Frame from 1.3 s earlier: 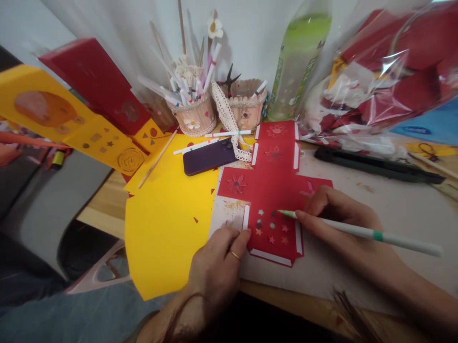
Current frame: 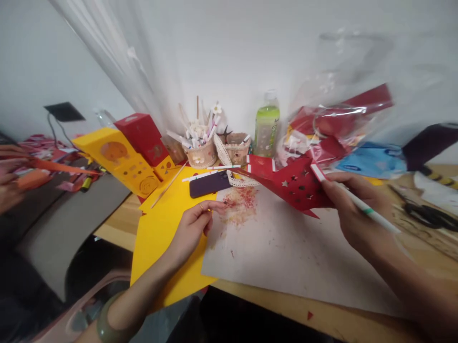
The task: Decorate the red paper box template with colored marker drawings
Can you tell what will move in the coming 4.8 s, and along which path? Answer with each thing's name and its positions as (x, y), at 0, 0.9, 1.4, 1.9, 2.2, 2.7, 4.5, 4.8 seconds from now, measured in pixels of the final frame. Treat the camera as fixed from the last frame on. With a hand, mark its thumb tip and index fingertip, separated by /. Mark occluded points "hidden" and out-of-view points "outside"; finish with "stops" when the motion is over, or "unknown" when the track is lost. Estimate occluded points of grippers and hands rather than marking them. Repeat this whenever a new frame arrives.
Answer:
red paper box template: (286, 181) (261, 198) (245, 208) (249, 207) (243, 190) (225, 175) hidden (274, 204)
white marker with green band: (361, 204) (332, 239) (313, 262) (350, 250) (342, 217) (288, 210) hidden (344, 261)
left hand: (213, 217)/(224, 209) (182, 200)/(189, 194) (202, 186)/(219, 209) (213, 202)/(212, 207) (209, 197)/(209, 199) (197, 186)/(197, 183) (225, 201)/(229, 201) (224, 201)/(225, 201)

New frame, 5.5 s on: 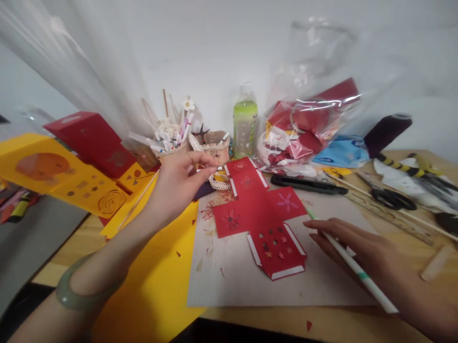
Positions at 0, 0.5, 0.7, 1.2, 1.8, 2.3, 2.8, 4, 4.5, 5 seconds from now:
white marker with green band: (348, 259) (375, 239) (367, 230) (330, 240) (332, 274) (327, 302) outside hidden (182, 176) (190, 170)
white marker cap: hidden hidden hidden (237, 225) (267, 266) (260, 292) hidden hidden hidden hidden
tiny red paper cutout: (217, 169) (264, 211) (263, 208) hidden hidden hidden hidden hidden hidden hidden
left hand: (218, 171)/(222, 171) (257, 211)/(268, 208) (255, 200)/(263, 200) (244, 185)/(268, 206) (263, 236)/(281, 242) (261, 244)/(282, 255) (246, 282)/(277, 308) (168, 187)/(178, 176) (178, 179)/(179, 175) (186, 174)/(189, 174)
right hand: (332, 248)/(302, 230) (328, 220)/(313, 217) (319, 211)/(320, 217) (291, 221)/(302, 243) (282, 249)/(297, 281) (272, 283)/(290, 312) (271, 333)/outside (382, 210)/(379, 217) unknown

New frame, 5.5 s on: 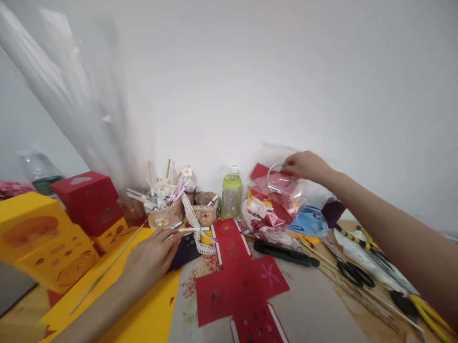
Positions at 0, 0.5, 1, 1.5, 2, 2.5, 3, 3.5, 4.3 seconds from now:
white marker with green band: (172, 228) (161, 233) stops
thin roll of white tape: (282, 178) (276, 211) (246, 278) (233, 316) outside outside (293, 338) (296, 327) (294, 326)
left hand: (178, 240)/(183, 236) (236, 254)/(237, 225) (251, 322)/(251, 293) outside outside (244, 324)/(248, 319) (235, 285)/(236, 291) (237, 281)/(236, 285) (238, 278)/(238, 283)
right hand: (281, 166)/(280, 163) (288, 211)/(292, 225) (288, 285)/(285, 274) outside unknown

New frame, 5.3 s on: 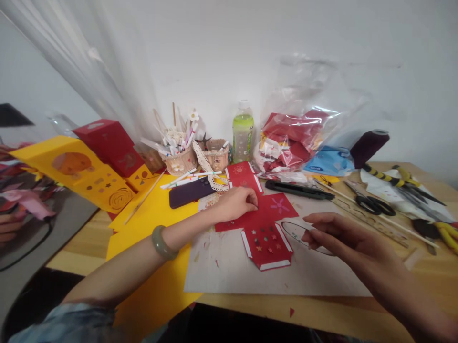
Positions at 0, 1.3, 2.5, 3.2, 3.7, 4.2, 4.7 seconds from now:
thin roll of white tape: (305, 234) (286, 231) (276, 223) (275, 221) (275, 219) (278, 219) (296, 222)
tiny red paper cutout: (256, 208) (264, 217) (259, 219) (257, 220) (258, 217) (260, 219) (275, 219)
left hand: (258, 207)/(256, 206) (259, 220)/(260, 215) (259, 222)/(255, 215) (259, 222)/(256, 217) (257, 218)/(258, 218) (260, 220)/(259, 214) (273, 219)/(275, 217)
right hand: (308, 227)/(304, 222) (277, 231)/(283, 236) (271, 236)/(273, 236) (269, 234)/(269, 234) (269, 232)/(269, 236) (272, 231)/(273, 235) (289, 233)/(288, 232)

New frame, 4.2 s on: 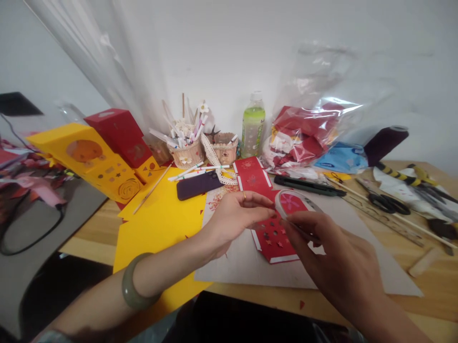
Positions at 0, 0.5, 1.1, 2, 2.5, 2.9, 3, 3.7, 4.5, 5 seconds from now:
thin roll of white tape: (296, 212) (314, 215) (323, 222) (331, 225) (330, 230) (337, 231) (338, 235) (342, 241) (346, 210) (329, 211)
black-handled scissors: (381, 201) (381, 201) (381, 201) (381, 201) (381, 201) (381, 201) (381, 201) (384, 200) (378, 246) (387, 258)
tiny red paper cutout: (276, 212) (292, 212) (301, 214) hidden hidden hidden hidden hidden hidden hidden
left hand: (275, 212)/(275, 207) (290, 212)/(292, 210) (299, 214)/(301, 214) (303, 222)/(306, 220) (306, 222)/(308, 219) (313, 220)/(314, 218) (313, 222)/(319, 222) (334, 218)/(334, 220) (329, 223)/(332, 228) (322, 221)/(320, 223)
right hand: (290, 224)/(290, 228) (307, 226)/(306, 226) (316, 228)/(317, 217) (320, 232)/(317, 225) (322, 230)/(321, 224) (330, 232)/(328, 227) (331, 237)/(330, 230) (382, 204)/(383, 198) (406, 257)/(379, 241) (429, 262)/(371, 247)

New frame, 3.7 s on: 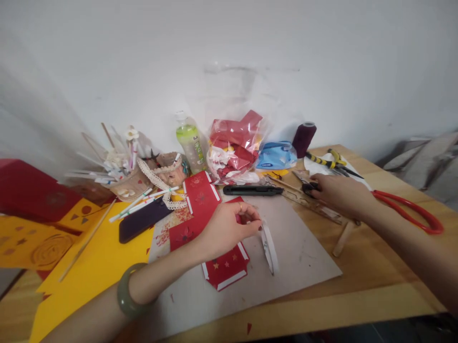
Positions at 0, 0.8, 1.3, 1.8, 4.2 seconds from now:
thin roll of white tape: (268, 245) (270, 212) (260, 215) (259, 212) (262, 218)
black-handled scissors: (310, 187) (304, 235) (306, 248) (308, 256) hidden
left hand: (260, 224)/(260, 226) (257, 231)/(261, 233) (254, 228)/(254, 229) (251, 219)/(253, 220) (228, 216)/(227, 212)
right hand: (309, 190)/(310, 184) (323, 238)/(307, 228) (333, 242)/(298, 238) (300, 254)/(294, 278) unknown

